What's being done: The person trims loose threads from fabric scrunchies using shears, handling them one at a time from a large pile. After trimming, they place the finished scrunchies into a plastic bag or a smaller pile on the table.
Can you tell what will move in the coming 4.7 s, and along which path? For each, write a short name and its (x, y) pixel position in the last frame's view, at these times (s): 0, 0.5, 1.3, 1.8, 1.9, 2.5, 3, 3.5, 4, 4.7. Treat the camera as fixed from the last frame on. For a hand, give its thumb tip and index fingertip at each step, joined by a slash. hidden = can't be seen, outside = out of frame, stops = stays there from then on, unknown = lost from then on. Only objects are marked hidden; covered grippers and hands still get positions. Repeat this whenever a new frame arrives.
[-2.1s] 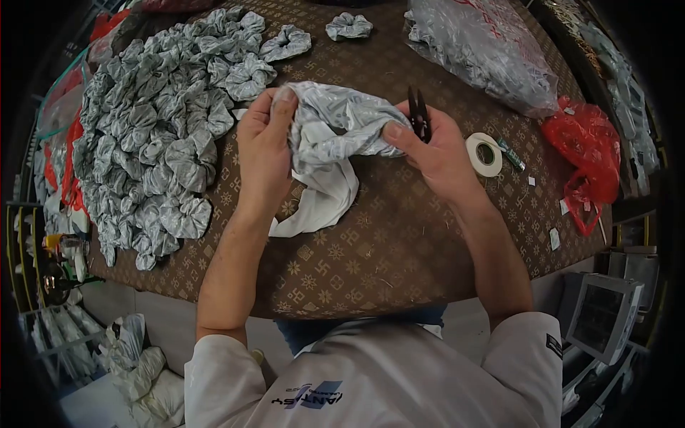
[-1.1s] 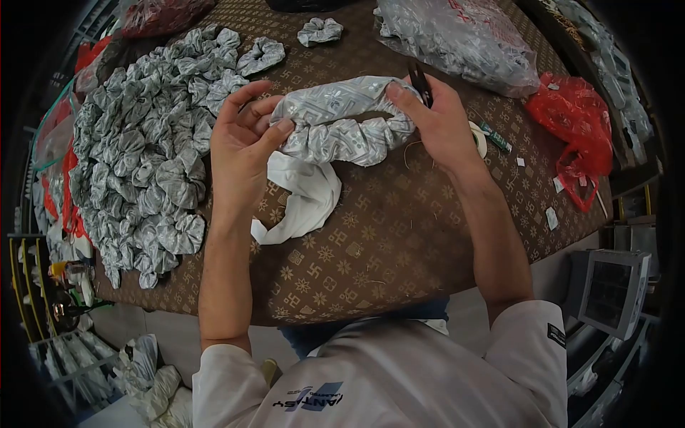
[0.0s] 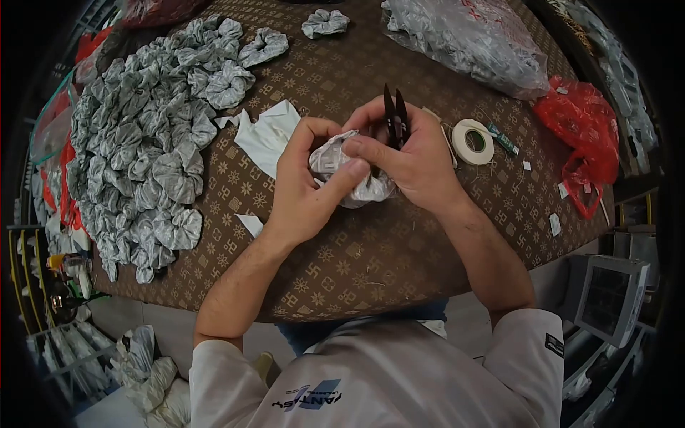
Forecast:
black thread shears: (396, 118) (370, 141) (386, 110) (377, 123) (375, 125) (367, 135) (375, 123) (372, 127) (369, 126) (375, 120)
clear plastic bag with red print: (467, 43) (467, 43) (467, 43) (467, 43) (467, 43) (467, 43) (510, 15) (501, 28) (553, 36) (470, 31)
grey patterned scrunchie: (351, 169) (336, 194) (304, 161) hidden hidden hidden hidden hidden hidden hidden
grey patterned scrunchie: (325, 24) (325, 24) (325, 24) (325, 24) (335, 21) (252, 22) (261, 8) stops
left hand: (351, 151)/(346, 140) (323, 142)/(343, 150) (293, 124)/(302, 131) (307, 26)/outside (336, 40)/(329, 0) (241, 29)/(236, 24) (426, 15)/outside (410, 13)/(421, 1) outside (476, 67)/(469, 57)
right hand: (349, 143)/(345, 127) (352, 155)/(335, 120) (366, 118)/(356, 92) (385, 97)/(375, 92) (376, 106)/(372, 95) (354, 134)/(355, 121) (364, 125)/(367, 121) (364, 132)/(367, 125) (362, 132)/(366, 125) (362, 137)/(364, 129)

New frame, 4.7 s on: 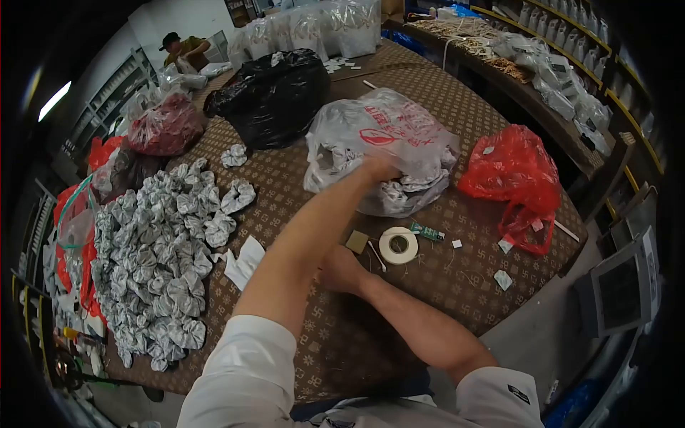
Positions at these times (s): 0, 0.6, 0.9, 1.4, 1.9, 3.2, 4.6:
black thread shears: (313, 251) (315, 247) (308, 258) (334, 306) (275, 277) (265, 272) (267, 269)
clear plastic bag with red print: (381, 148) (343, 159) (339, 152) (312, 218) (324, 189) (374, 116) (299, 102)
left hand: (398, 174)/(393, 166) (355, 108)/(352, 78) (301, 108)/(300, 72) (266, 293)/(257, 277) (251, 274)/(253, 273) (246, 269)/(247, 269) (246, 267)/(250, 270)
right hand: (304, 266)/(306, 259) (310, 262)/(310, 252) (312, 276)/(311, 271) (347, 318)/(348, 308) (362, 175)/(375, 162) (384, 77)/(384, 64) (399, 50)/(405, 45)

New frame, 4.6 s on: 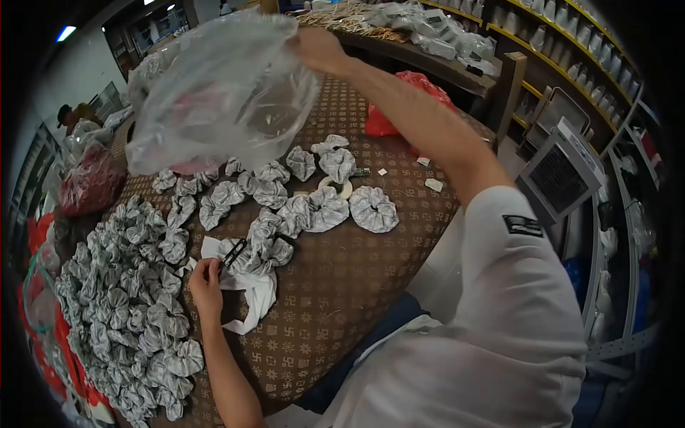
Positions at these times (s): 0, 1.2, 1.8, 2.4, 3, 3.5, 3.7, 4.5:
black thread shears: (232, 255) (234, 254) (233, 254) (233, 256) (253, 250) (269, 199) (278, 199) (267, 221)
clear plastic bag with red print: (223, 96) (313, 154) (393, 34) (390, 99) (391, 109) stops
grey patterned scrunchie: (164, 181) (164, 181) (164, 181) (164, 181) (164, 181) (164, 181) (164, 181) (210, 242)
left hand: (213, 260)/(218, 263) (218, 261)/(220, 263) (214, 261)/(218, 266) (213, 258)/(218, 263) (225, 247)/(233, 246) (243, 173)/(233, 155) (193, 147)/(180, 136) (181, 255)/(191, 234)
right hand: (295, 35)/(298, 32) (276, 127)/(274, 116) (448, 18)/(448, 16) (360, 84)/(368, 69) (274, 250)/(249, 238) (281, 203)/(273, 199) (284, 201)/(275, 196) (270, 229)/(268, 226)

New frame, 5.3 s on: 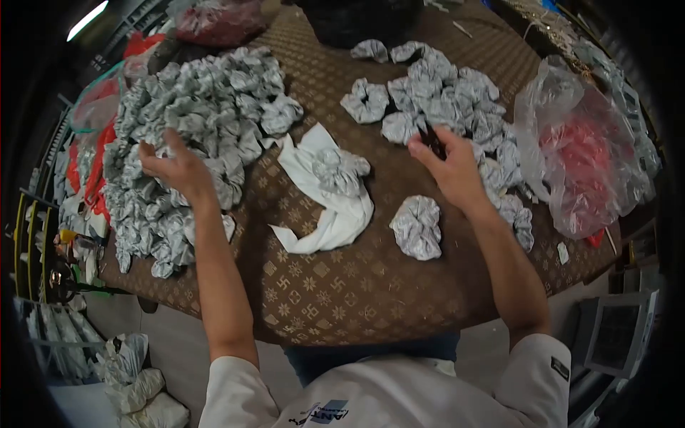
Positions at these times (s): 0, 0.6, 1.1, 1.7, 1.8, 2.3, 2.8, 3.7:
black thread shears: (431, 140) (412, 155) (426, 151) (429, 149) (429, 148) (412, 196) (423, 151) (428, 157)
grey patterned scrunchie: (340, 171) (360, 144) (353, 156) (386, 165) (354, 160) (189, 120) stops
grey patterned scrunchie: (417, 227) (417, 227) (417, 227) (417, 227) (417, 227) (412, 241) (380, 176) (379, 174)
left hand: (176, 128)/(150, 135) (356, 134)/(369, 131) (307, 129)/(321, 151) (362, 174)/(363, 157) (341, 147)/(342, 147) (260, 121)/(287, 117) (364, 159)/(376, 159) (331, 134)/(355, 130)
right hand: (413, 147)/(414, 145) (384, 176)/(394, 136) (398, 160)/(397, 158) (408, 153)/(402, 164) (411, 151)/(397, 158) (411, 226)/(405, 205) (404, 167)/(402, 165) (398, 170)/(404, 161)

